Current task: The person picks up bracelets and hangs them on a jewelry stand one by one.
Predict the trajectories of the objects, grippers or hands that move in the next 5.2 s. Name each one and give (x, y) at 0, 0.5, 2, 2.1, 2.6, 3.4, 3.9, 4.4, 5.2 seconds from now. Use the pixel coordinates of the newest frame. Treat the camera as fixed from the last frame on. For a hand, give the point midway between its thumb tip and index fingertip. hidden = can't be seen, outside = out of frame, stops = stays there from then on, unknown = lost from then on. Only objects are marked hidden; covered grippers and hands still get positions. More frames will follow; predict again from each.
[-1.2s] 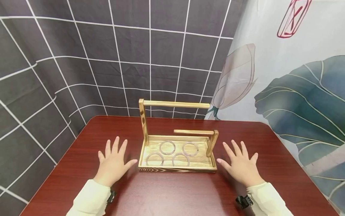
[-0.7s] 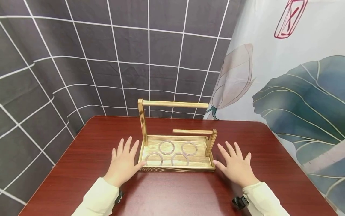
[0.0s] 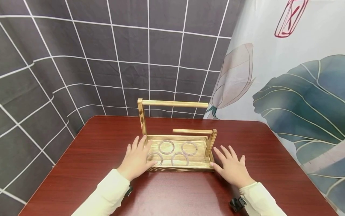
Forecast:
left hand: (155, 152) (164, 150) (178, 151) (179, 152) (182, 154) (183, 158) stops

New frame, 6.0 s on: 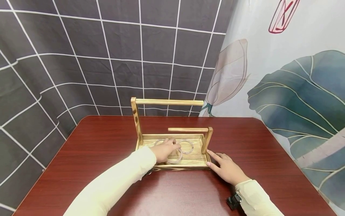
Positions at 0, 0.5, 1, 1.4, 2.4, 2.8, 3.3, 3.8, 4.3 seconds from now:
translucent pale bangle bracelet: (174, 155) (169, 151) (163, 146) (160, 143) (158, 137) (162, 134) (165, 133) (170, 132) (175, 131)
left hand: (176, 157) (171, 150) (166, 148) (163, 145) (162, 138) (165, 136) (168, 132) (173, 132) (178, 131)

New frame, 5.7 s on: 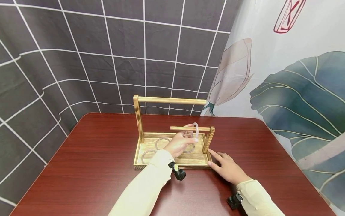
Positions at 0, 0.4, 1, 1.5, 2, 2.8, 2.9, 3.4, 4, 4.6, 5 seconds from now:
translucent pale bangle bracelet: (195, 133) (200, 133) (205, 134) stops
left hand: (198, 133) (203, 133) (209, 134) (210, 135) (211, 134) (211, 134) (211, 133) (210, 134) (203, 138) (192, 139) (190, 139)

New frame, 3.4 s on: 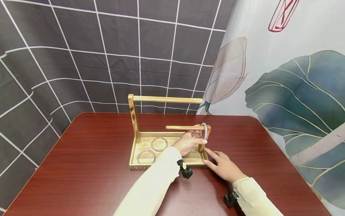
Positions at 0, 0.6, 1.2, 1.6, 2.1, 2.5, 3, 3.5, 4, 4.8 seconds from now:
left hand: (206, 133) (199, 137) (188, 138) (186, 138) (176, 142) (171, 145) (166, 149) (158, 151) (152, 153) (153, 156)

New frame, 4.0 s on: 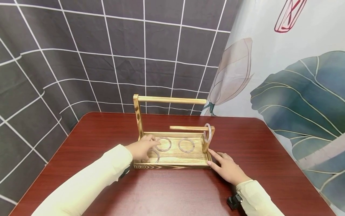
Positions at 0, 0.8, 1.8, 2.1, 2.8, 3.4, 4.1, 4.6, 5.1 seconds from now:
translucent pale bangle bracelet: (151, 157) (151, 157) (151, 156) (150, 156) (152, 155) (153, 150) (158, 145) (159, 143) (160, 138)
left hand: (156, 153) (157, 155) (153, 156) (152, 157) (153, 156) (154, 149) (160, 146) (162, 144) (163, 140)

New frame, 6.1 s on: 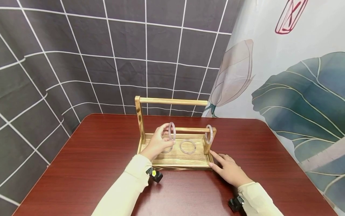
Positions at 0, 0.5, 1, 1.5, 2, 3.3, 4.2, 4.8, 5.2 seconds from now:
translucent pale bangle bracelet: (172, 132) (176, 132) (180, 132) (184, 133) (189, 133) (199, 135) stops
left hand: (175, 133) (180, 133) (183, 133) (186, 134) (192, 134) (201, 139) stops

